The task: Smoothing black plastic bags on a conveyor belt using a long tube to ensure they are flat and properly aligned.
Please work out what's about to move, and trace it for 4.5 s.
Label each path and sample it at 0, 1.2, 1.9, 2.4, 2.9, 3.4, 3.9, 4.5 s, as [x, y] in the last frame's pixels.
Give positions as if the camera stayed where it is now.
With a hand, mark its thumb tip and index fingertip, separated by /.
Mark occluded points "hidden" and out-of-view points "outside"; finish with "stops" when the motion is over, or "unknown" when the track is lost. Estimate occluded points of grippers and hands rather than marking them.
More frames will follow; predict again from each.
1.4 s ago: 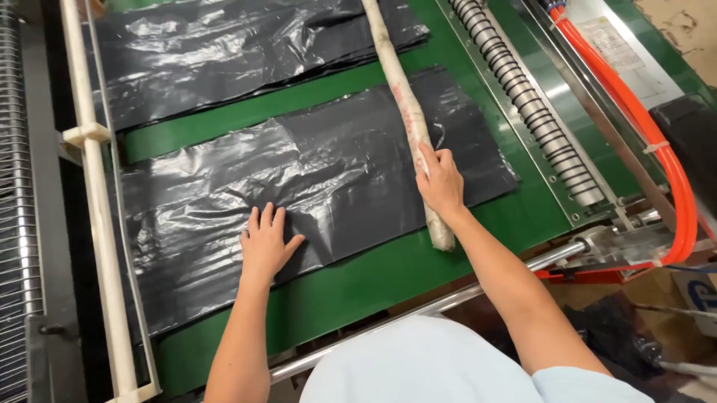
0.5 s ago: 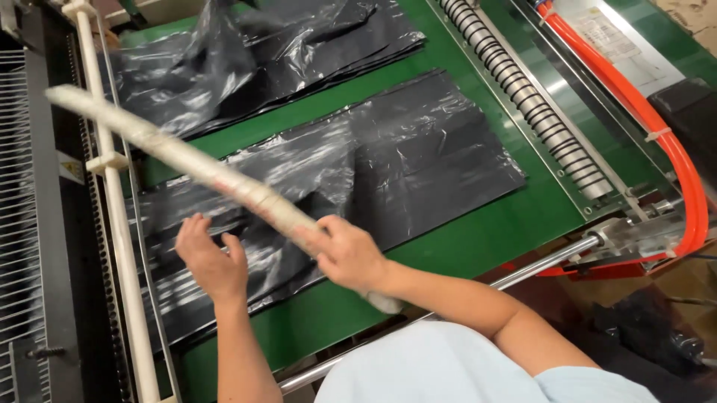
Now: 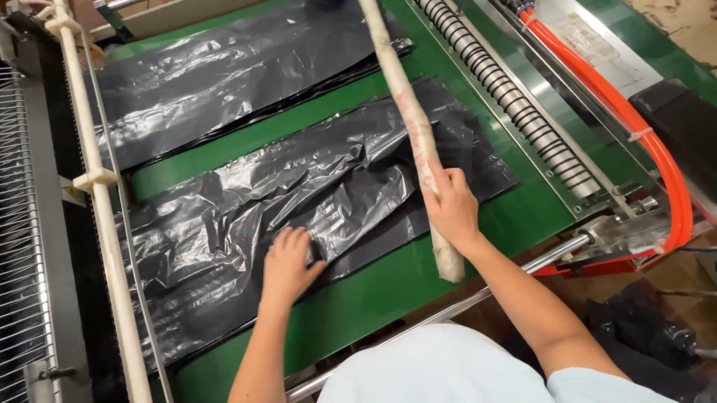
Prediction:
long white wrapped tube with red lettering: [411, 118] [185, 190] [294, 136] [266, 149] [220, 186] [175, 218] [398, 118] [396, 114]
left hand: [321, 266]/[309, 236] [240, 246]/[231, 251] [254, 243]/[246, 238] [252, 242]/[247, 238] [230, 242]/[209, 228] [215, 248]/[195, 237] [329, 272]/[328, 252] [331, 266]/[334, 263]
right hand: [428, 190]/[430, 162] [319, 262]/[289, 245] [356, 216]/[345, 185] [344, 227]/[331, 198] [333, 260]/[312, 232] [312, 280]/[285, 259] [426, 175]/[421, 152] [420, 182]/[420, 154]

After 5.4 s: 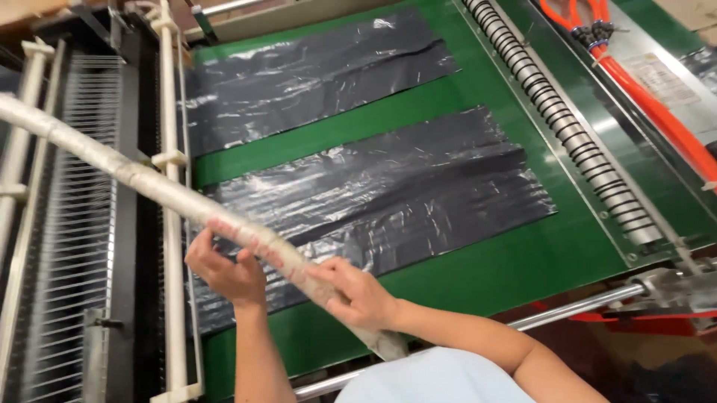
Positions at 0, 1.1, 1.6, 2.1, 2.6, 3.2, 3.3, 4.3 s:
long white wrapped tube with red lettering: [211, 216] [448, 148] [237, 212] [286, 194] [446, 136] [262, 190] [197, 232] [433, 146]
left hand: [250, 260]/[210, 231] [346, 266]/[333, 241] [233, 258]/[212, 227] [268, 237]/[252, 222] [326, 259]/[311, 248] [254, 247]/[244, 224] [221, 257]/[207, 247] [327, 272]/[315, 246]
right hand: [328, 299]/[308, 270] [456, 206]/[460, 182] [343, 288]/[321, 258] [358, 265]/[340, 236] [456, 206]/[461, 178] [355, 276]/[336, 248] [332, 303]/[305, 278] [446, 210]/[448, 186]

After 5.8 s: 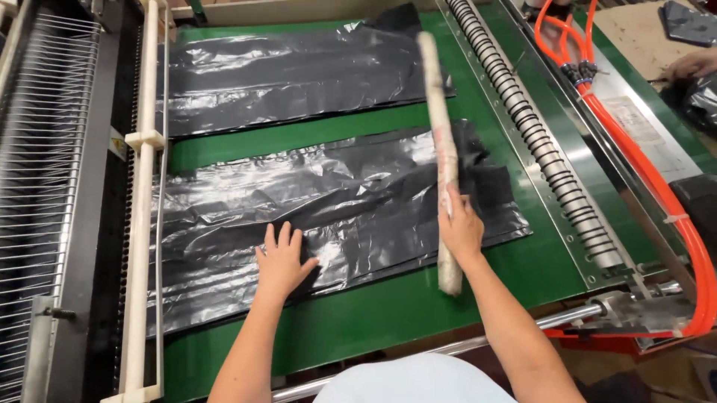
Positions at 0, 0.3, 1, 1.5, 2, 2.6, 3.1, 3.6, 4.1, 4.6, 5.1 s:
long white wrapped tube with red lettering: [446, 151] [458, 149] [194, 206] [419, 144] [439, 153] [202, 207] [352, 155] [437, 138] [265, 164] [279, 177] [451, 159]
left hand: [315, 263]/[298, 235] [314, 276]/[305, 247] [212, 237]/[174, 210] [302, 244]/[282, 223] [319, 250]/[301, 233] [220, 249]/[181, 215] [291, 236]/[269, 216] [322, 256]/[306, 235] [239, 233]/[209, 208] [257, 229]/[228, 210] [326, 267]/[310, 240]
right hand: [443, 207]/[449, 186] [453, 209]/[457, 184] [310, 297]/[287, 269] [427, 217]/[430, 195] [438, 209]/[443, 186] [325, 294]/[302, 266] [386, 230]/[388, 208] [440, 208]/[445, 186] [340, 259]/[328, 227] [339, 256]/[325, 225] [450, 222]/[457, 195]

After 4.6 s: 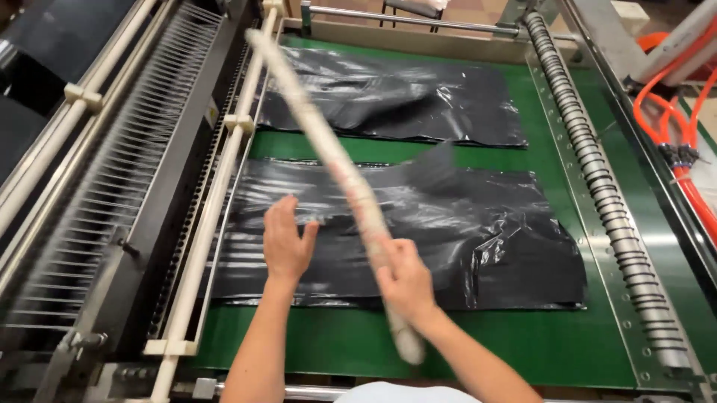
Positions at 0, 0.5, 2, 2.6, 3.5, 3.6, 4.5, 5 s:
long white wrapped tube with red lettering: [348, 181] [514, 207] [508, 200] [482, 189] [395, 177] [452, 178] [504, 201] [327, 204]
left hand: [318, 224]/[295, 200] [363, 279]/[354, 249] [348, 251]/[334, 228] [343, 248]/[337, 224] [333, 228]/[315, 209] [343, 243]/[328, 221] [349, 251]/[346, 229] [317, 219]/[294, 198]
right hand: [384, 270]/[378, 237] [498, 269]/[512, 243] [495, 262]/[507, 239] [476, 259]/[487, 232] [422, 261]/[419, 233] [457, 251]/[462, 226] [490, 258]/[503, 235] [385, 306]/[378, 274]

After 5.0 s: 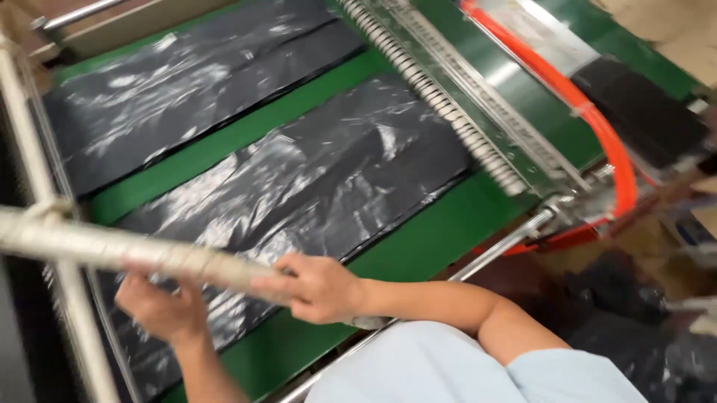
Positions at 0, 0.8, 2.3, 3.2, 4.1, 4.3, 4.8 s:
long white wrapped tube with red lettering: [157, 256] [236, 145] [179, 226] [360, 115] [152, 212] [92, 273] [309, 143]
left hand: [176, 266]/[137, 263] [203, 259]/[187, 250] [209, 261]/[183, 254] [305, 279]/[307, 273] [174, 274]/[154, 256] [133, 301]/[116, 282] [252, 261]/[229, 248]
right hand: [292, 297]/[256, 283] [322, 229]/[307, 204] [296, 276]/[272, 258] [388, 183]/[381, 155] [286, 290]/[266, 258] [255, 318]/[228, 298] [357, 206]/[354, 188]

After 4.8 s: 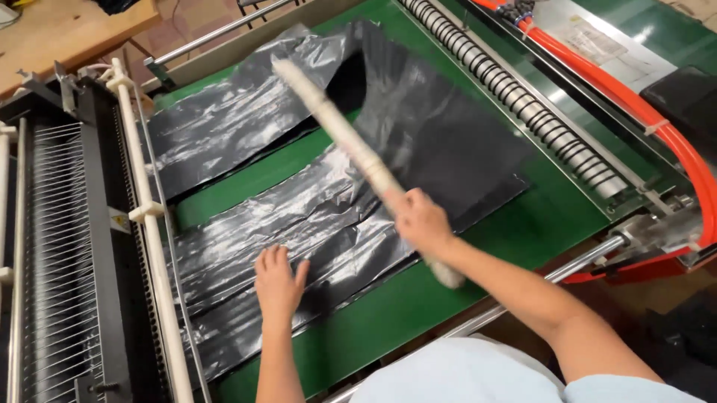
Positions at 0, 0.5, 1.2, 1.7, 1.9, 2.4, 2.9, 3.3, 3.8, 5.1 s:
long white wrapped tube with red lettering: [362, 157] [409, 138] [191, 259] [385, 154] [426, 142] [355, 155] [198, 252] [364, 164] [423, 136] [421, 145]
left hand: [305, 264]/[286, 250] [336, 280]/[318, 259] [203, 298]/[187, 283] [312, 266]/[292, 252] [328, 275]/[310, 257] [304, 257]/[288, 244] [217, 289]/[197, 274] [288, 263]/[268, 253] [322, 275]/[303, 259] [310, 272]/[289, 253]
right hand: [405, 218]/[403, 200] [427, 198]/[423, 176] [315, 320]/[288, 305] [408, 219]/[410, 200] [441, 206]/[434, 181] [390, 229]/[380, 203] [313, 319]/[287, 304] [392, 223]/[392, 211] [432, 191]/[425, 164] [437, 204]/[432, 185]

